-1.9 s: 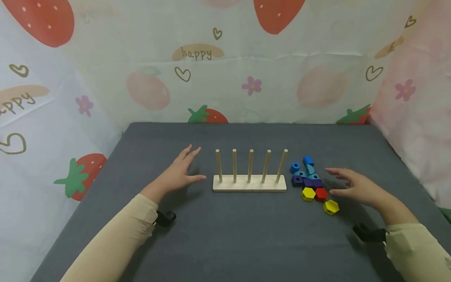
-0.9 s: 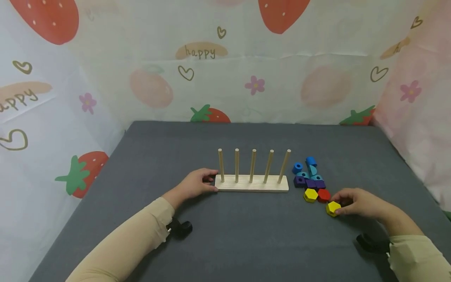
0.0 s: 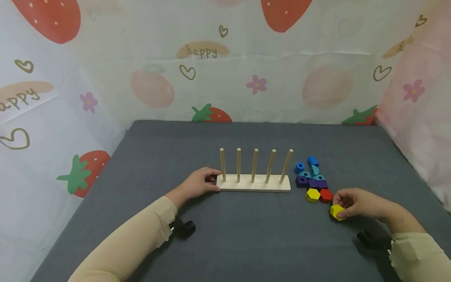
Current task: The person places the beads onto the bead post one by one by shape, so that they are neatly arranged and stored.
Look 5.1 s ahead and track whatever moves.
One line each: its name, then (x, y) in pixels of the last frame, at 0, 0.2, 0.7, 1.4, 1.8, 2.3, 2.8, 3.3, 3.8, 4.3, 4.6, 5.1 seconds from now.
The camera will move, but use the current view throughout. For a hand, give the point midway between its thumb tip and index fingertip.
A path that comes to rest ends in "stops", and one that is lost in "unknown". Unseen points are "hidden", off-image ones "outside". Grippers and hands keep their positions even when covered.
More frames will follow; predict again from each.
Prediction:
yellow hexagonal bead: (338, 212) (337, 204) (330, 163) (297, 143) (272, 140) (244, 139) (224, 142) (223, 146) (222, 147) (222, 153) (223, 157) (223, 167)
right hand: (326, 205) (325, 198) (315, 163) (286, 145) (263, 140) (238, 139) (222, 141) (219, 145) (218, 145) (222, 148) (223, 153) (223, 164)

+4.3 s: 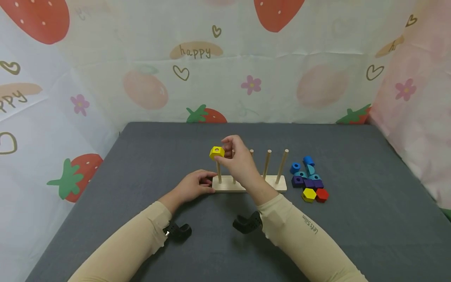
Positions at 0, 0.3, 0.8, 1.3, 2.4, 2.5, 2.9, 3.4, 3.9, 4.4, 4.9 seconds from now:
yellow hexagonal bead: (217, 154) (218, 158) (219, 168) (220, 176) (219, 180) stops
right hand: (217, 149) (218, 154) (218, 165) (219, 174) (220, 174) (220, 173) (219, 165) (219, 152) (231, 140) (268, 135) (296, 157)

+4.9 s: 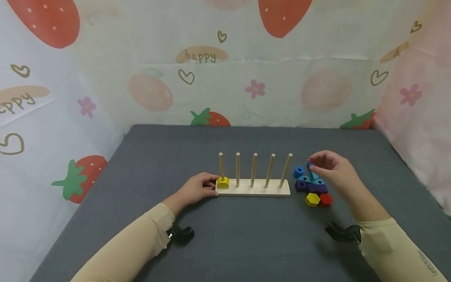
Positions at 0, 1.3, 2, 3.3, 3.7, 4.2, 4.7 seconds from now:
red hexagonal bead: (326, 200) (325, 200) (329, 200) (281, 159) (252, 151) (231, 144) (222, 146)
right hand: (300, 161) (316, 193) (314, 196) (270, 158) (246, 149) (225, 142) (217, 145)

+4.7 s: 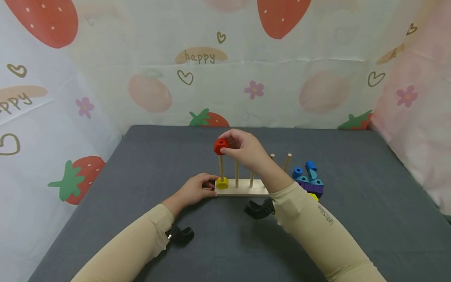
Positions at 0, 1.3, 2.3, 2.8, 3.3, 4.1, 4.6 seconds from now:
red hexagonal bead: (221, 146) (221, 157) (222, 170) (223, 175) stops
right hand: (217, 146) (220, 152) (221, 167) (222, 171) (222, 172) (225, 158) (230, 150)

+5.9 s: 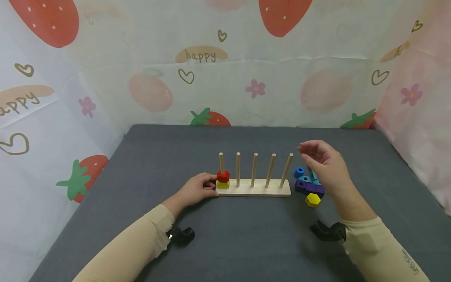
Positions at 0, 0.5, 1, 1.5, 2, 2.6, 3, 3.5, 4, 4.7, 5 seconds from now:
yellow hexagonal bead: (313, 200) (313, 200) (313, 200) (311, 200) (313, 205) (313, 208) (315, 211) (308, 204) (292, 178) (253, 157) (238, 150)
right hand: (292, 150) (300, 170) (304, 183) (302, 191) (302, 195) (302, 202) (302, 203) (299, 198) (286, 176) (250, 157) (236, 151)

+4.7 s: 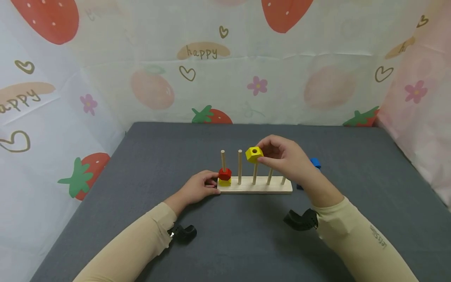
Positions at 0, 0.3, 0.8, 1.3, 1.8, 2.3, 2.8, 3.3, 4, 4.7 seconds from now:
yellow hexagonal bead: (254, 154) (239, 147) (224, 147) (223, 146) (222, 148) (223, 153) (223, 157) (224, 163) (224, 167) (224, 167)
right hand: (252, 155) (238, 149) (224, 147) (222, 146) (221, 147) (222, 152) (223, 153) (226, 157) (225, 162) (225, 152)

